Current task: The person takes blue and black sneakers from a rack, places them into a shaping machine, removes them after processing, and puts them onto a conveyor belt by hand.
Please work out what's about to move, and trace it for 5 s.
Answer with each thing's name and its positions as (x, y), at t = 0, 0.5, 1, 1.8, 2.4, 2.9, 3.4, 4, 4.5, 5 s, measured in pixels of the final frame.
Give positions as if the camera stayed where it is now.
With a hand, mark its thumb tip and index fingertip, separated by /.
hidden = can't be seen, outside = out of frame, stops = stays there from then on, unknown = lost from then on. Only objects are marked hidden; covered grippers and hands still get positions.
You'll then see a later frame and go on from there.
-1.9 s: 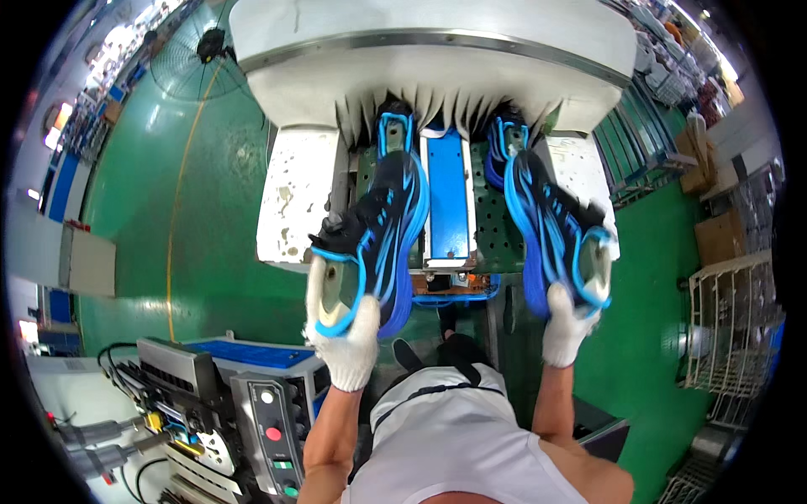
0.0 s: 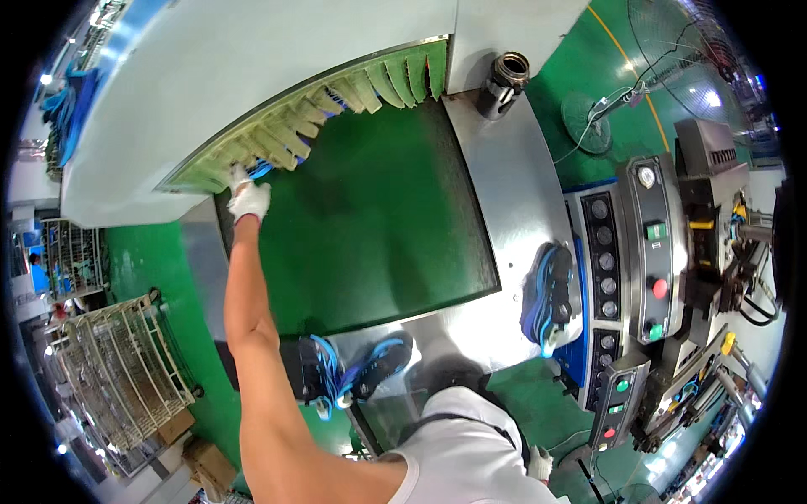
blue and black sneaker: (257, 169) (277, 175) (585, 368) (608, 491) (689, 432) (689, 379) (709, 399) stops
blue and black sneaker: hidden hidden (701, 409) (685, 353) (666, 405) (473, 321) (481, 287) (536, 310) stops
blue and black sneaker: hidden hidden hidden hidden hidden hidden (339, 116) (339, 116) (371, 153) (551, 346)
left hand: (262, 181)/(236, 161) (275, 187)/(266, 182) (534, 365)/(542, 358) (682, 355)/(691, 335) (650, 412)/(673, 383) (480, 330)/(447, 296) (498, 326)/(468, 303) (446, 155)/(446, 132) (371, 157)/(356, 136) (531, 376)/(531, 323)
right hand: (532, 446)/(539, 448) (552, 394)/(564, 382) (524, 355)/(538, 340) (583, 483)/(568, 480) (680, 428)/(678, 424) (690, 368)/(688, 367) (615, 364)/(644, 361) (590, 395)/(616, 388) (569, 333)/(600, 320) (571, 346)/(573, 324)

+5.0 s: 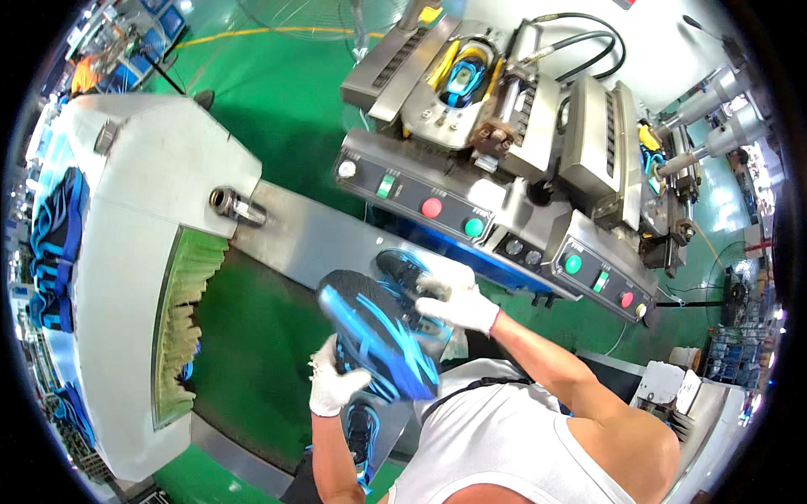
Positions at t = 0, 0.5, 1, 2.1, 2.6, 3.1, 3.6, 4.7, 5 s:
blue and black sneaker: (399, 306) (399, 306) (399, 306) (399, 306) (399, 306) (396, 317) (514, 353) (630, 480) (643, 475)
blue and black sneaker: (376, 338) (564, 247) (591, 219) (478, 71) (466, 61) stops
blue and black sneaker: (464, 78) (476, 73) (463, 63) (363, 348) (379, 364) (350, 376) (436, 367) (663, 434) (675, 435)
left hand: (372, 372)/(353, 335) (482, 81)/(465, 52) (467, 58)/(431, 35) (398, 356)/(361, 371) (396, 374)/(395, 376) (371, 392)/(366, 392) (428, 401)/(413, 381) (639, 433)/(657, 412) (645, 442)/(664, 415)
right hand: (420, 312)/(422, 290) (577, 237)/(550, 216) (613, 260)/(594, 226) (466, 57)/(463, 57) (465, 238)/(446, 199) (425, 320)/(425, 307) (532, 384)/(525, 371) (613, 483)/(611, 495) (628, 487)/(623, 501)

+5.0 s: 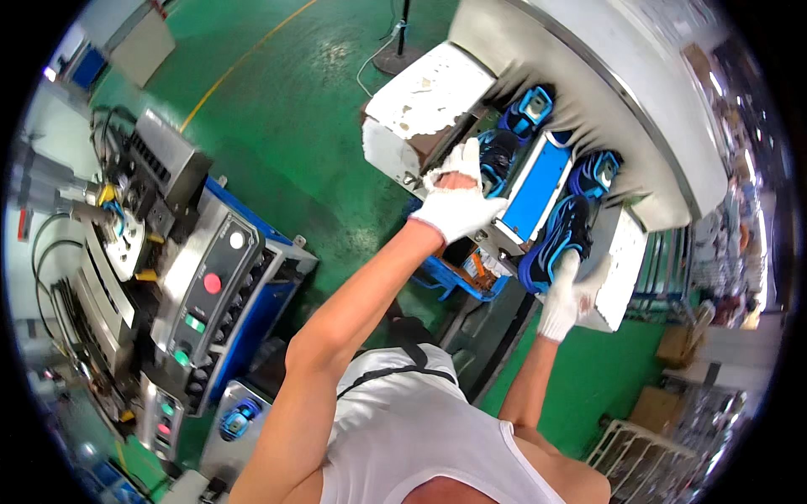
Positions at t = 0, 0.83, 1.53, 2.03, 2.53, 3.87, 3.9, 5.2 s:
blue and black sneaker: (116, 219) (116, 219) (116, 219) (116, 219) (116, 219) (123, 241) (122, 256) (253, 432)
blue and black sneaker: (559, 243) hidden hidden hidden (525, 220) (525, 220) (525, 220) hidden
blue and black sneaker: (496, 161) hidden hidden hidden hidden (507, 146) stops
blue and black sneaker: outside outside outside outside (265, 499) (191, 232) (180, 224) (136, 180)
left hand: (499, 203)/(468, 148) outside outside outside (276, 495)/(271, 497) (127, 259)/(130, 260) (129, 278)/(131, 274) (269, 469)/(258, 468)
right hand: (576, 256)/(608, 256) (297, 362)/(291, 338) (276, 434)/(264, 419) (280, 351)/(269, 330) (269, 465)/(242, 451) (227, 260)/(231, 256) (211, 248)/(216, 244) (230, 303)/(193, 280)

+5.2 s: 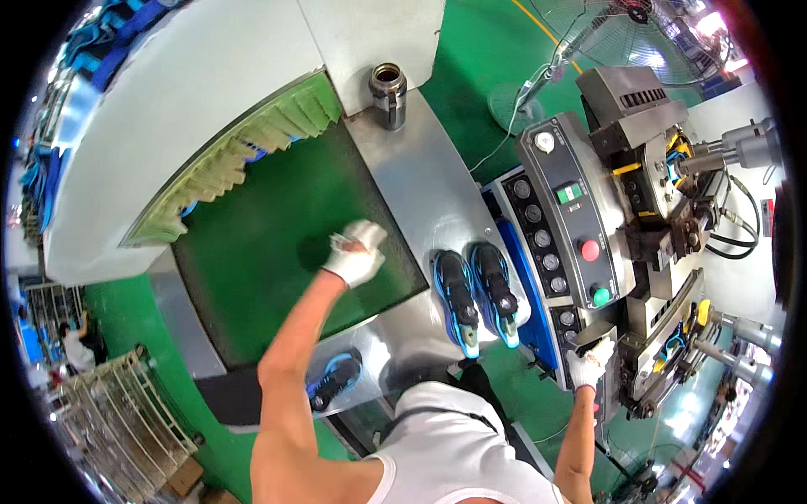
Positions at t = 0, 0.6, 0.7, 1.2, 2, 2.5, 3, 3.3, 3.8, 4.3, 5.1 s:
blue and black sneaker: (456, 300) (456, 300) (456, 300) (456, 300) (456, 300) (456, 300) (456, 300) (456, 300) (456, 300) (460, 298) (546, 457)
blue and black sneaker: (676, 164) (676, 164) (676, 164) (676, 164) (644, 172) (666, 177) (415, 297) (398, 344) (394, 313) (370, 331) (526, 411)
blue and black sneaker: (258, 154) (277, 134) (291, 152) (452, 309) (649, 371) (661, 319) (647, 183) (613, 164) (664, 175) stops
left hand: (377, 256)/(379, 231) (275, 143)/(274, 130) (291, 165)/(284, 149) (430, 315)/(421, 287) (644, 180)/(650, 150) (656, 179)/(656, 137) (399, 314)/(373, 298) (410, 340)/(370, 337) (422, 338)/(386, 335) (379, 356)/(357, 339) (503, 417)/(515, 380)
right hand: (570, 355)/(607, 339) (523, 422)/(548, 418) (513, 420)/(537, 417) (541, 352)/(544, 326) (636, 396)/(634, 371) (647, 353)/(647, 329) (635, 169)/(634, 170) (618, 152)/(618, 154) (587, 280)/(618, 249) (461, 322)/(482, 288) (524, 466)/(511, 464)

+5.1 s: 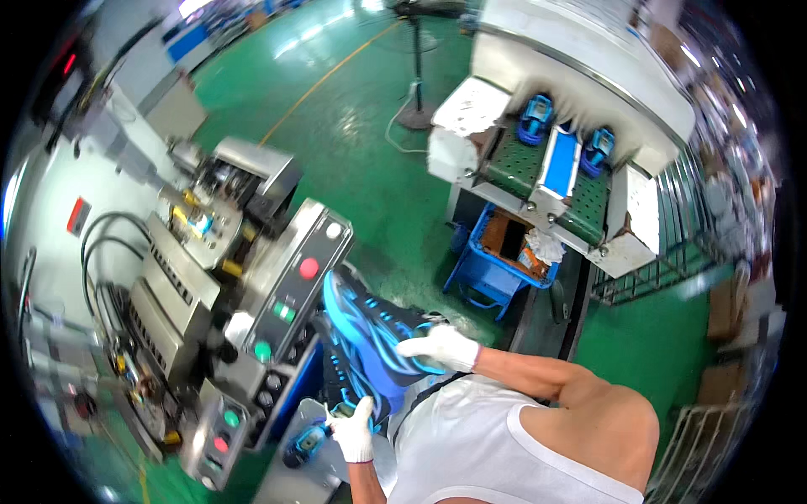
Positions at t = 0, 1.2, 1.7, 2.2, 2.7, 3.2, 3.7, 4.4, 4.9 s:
blue and black sneaker: (376, 330) (601, 182) (601, 182) (601, 182) (601, 182) (601, 182) (601, 182) hidden hidden
blue and black sneaker: (351, 378) (532, 140) stops
blue and black sneaker: (195, 220) (195, 220) (195, 220) (195, 220) (195, 220) (195, 220) (228, 211) (222, 314) (374, 476)
blue and black sneaker: outside outside outside outside outside (260, 378) (343, 224) (210, 204) (240, 205)
left hand: (368, 399)/(335, 400) (396, 286)/(391, 288) outside outside outside (212, 359)/(181, 345) (235, 211)/(217, 219) (229, 349)/(210, 347) (384, 479)/(387, 499)
right hand: (400, 351)/(413, 354) (394, 267)/(385, 239) (410, 308)/(409, 296) (367, 341)/(373, 327) (352, 473)/(328, 466) (291, 372)/(286, 349) (395, 260)/(399, 254) (227, 195)/(230, 195) (216, 187)/(223, 179)

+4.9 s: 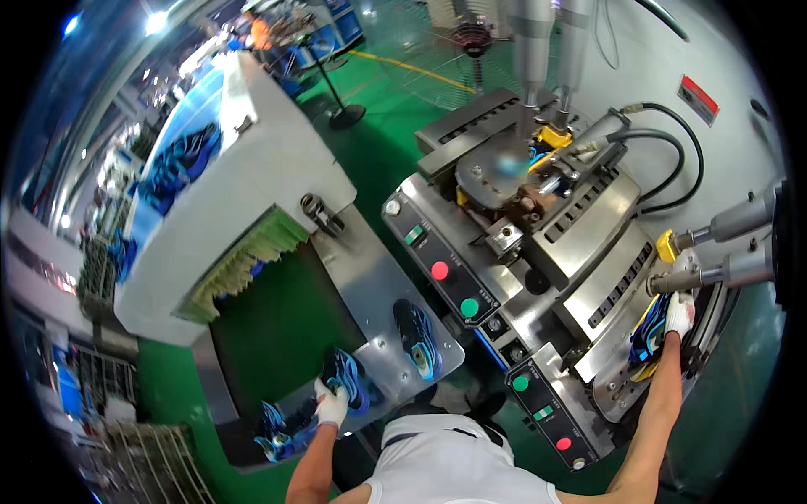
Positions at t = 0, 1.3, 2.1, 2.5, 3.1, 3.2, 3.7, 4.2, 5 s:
blue and black sneaker: (345, 381) (383, 362) stops
blue and black sneaker: (536, 154) (536, 154) (536, 154) (536, 154) (530, 179) (529, 177) (423, 198) (329, 382) (326, 368)
blue and black sneaker: (653, 328) hidden (684, 323) (684, 323) (684, 323) (684, 323) (684, 323) (684, 323) hidden
blue and black sneaker: (257, 268) (267, 252) (318, 334) (485, 332) (585, 369) (585, 359) (521, 211) (522, 191) (500, 184)
left hand: (339, 390)/(317, 378) (267, 259)/(260, 250) (312, 346)/(312, 326) (433, 262)/(443, 232) (535, 184)/(525, 150) (539, 176)/(529, 150) (411, 218)/(390, 181) (333, 400)/(306, 391) (348, 385)/(329, 373)
right hand: (676, 291)/(680, 298) (426, 363)/(453, 338) (380, 346)/(399, 339) (493, 377)/(481, 349) (568, 406)/(575, 379) (567, 403)/(575, 375) (540, 238)/(541, 230) (521, 174)/(529, 178) (470, 329)/(478, 284)

